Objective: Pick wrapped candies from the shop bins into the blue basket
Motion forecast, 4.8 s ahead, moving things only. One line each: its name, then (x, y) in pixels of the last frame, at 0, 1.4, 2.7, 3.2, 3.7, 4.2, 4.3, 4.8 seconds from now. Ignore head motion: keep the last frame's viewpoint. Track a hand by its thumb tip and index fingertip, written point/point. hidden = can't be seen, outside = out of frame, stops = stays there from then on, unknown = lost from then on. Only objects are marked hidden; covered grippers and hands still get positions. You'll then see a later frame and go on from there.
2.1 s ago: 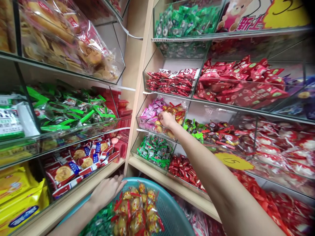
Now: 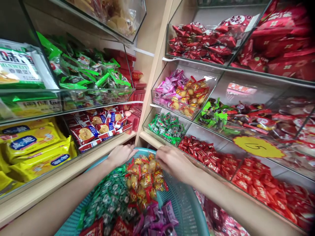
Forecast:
blue plastic basket: (135, 203) hidden (141, 186) (141, 181) (140, 182) (136, 199) stops
gold candy with red wrapper ends: hidden hidden hidden hidden (189, 84) (161, 132) (153, 150) (146, 154)
right hand: (159, 157)/(157, 162) (165, 165)/(162, 168) (154, 177)/(158, 170) (190, 87)/(187, 86) (191, 86)/(190, 83) (171, 130)/(166, 129) (162, 147)/(156, 145) (150, 154)/(148, 153)

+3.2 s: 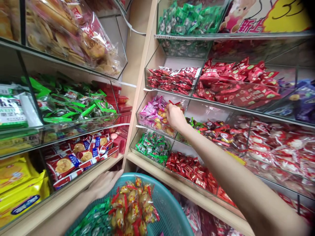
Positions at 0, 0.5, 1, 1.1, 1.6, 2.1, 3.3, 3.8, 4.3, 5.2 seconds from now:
blue plastic basket: (129, 216) (128, 217) outside outside outside outside outside (129, 220) stops
gold candy with red wrapper ends: hidden (168, 109) (147, 155) (140, 175) (134, 180) (134, 181) hidden hidden hidden hidden
right hand: (168, 112)/(166, 111) (170, 111)/(169, 108) (155, 153)/(150, 151) (148, 171)/(143, 169) (138, 180)/(135, 179) (138, 184)/(138, 184) (134, 187)/(132, 182) (160, 118)/(156, 116) (162, 119)/(160, 117) (157, 118)/(161, 121)

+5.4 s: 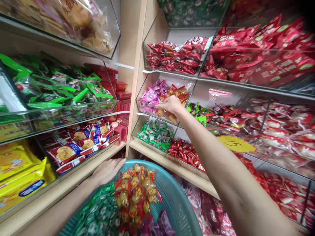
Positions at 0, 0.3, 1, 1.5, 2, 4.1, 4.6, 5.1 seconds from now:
blue plastic basket: (132, 210) (130, 219) (126, 228) (126, 226) (126, 225) hidden hidden (132, 210)
gold candy with red wrapper ends: (161, 105) (162, 107) (150, 155) (150, 174) (146, 178) hidden hidden hidden
right hand: (157, 106)/(164, 108) (161, 103)/(165, 105) (155, 154)/(156, 159) (151, 173)/(155, 178) (146, 175)/(151, 180) (159, 107)/(160, 110) (160, 109)/(161, 110) (159, 107)/(162, 108)

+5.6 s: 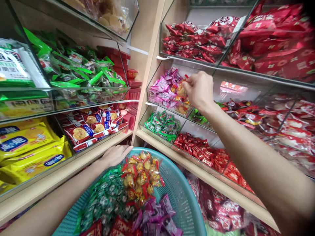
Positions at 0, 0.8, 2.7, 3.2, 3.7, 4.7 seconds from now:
blue plastic basket: (134, 201) (134, 205) hidden (136, 191) (134, 202) (135, 197)
gold candy with red wrapper ends: (182, 88) (158, 185) hidden hidden hidden hidden
gold candy with red wrapper ends: hidden hidden (175, 90) (183, 86) (160, 177) (159, 175)
right hand: (184, 82)/(184, 86) (159, 184)/(162, 189) (176, 102)/(176, 91) (183, 89)/(182, 81) (165, 183)/(159, 175) (165, 179)/(158, 172)

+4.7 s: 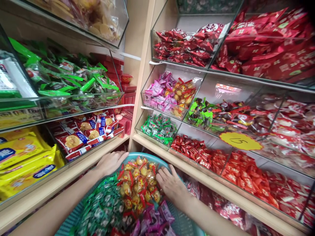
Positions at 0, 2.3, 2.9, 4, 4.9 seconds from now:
blue plastic basket: (132, 205) (130, 172) (131, 174) (130, 206) (131, 210)
gold candy with red wrapper ends: hidden hidden (171, 84) (174, 89) (159, 176)

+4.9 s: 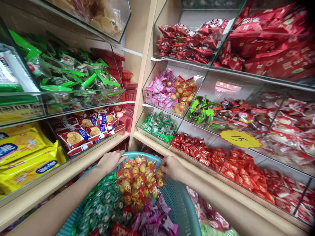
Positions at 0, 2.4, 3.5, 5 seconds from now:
blue plastic basket: (131, 205) (134, 181) (131, 204) (130, 197)
gold candy with red wrapper ends: hidden (178, 81) (155, 185) (150, 183)
right hand: (165, 167)/(163, 171) (179, 80)/(178, 75) (158, 192)/(156, 188) (153, 183)/(152, 184)

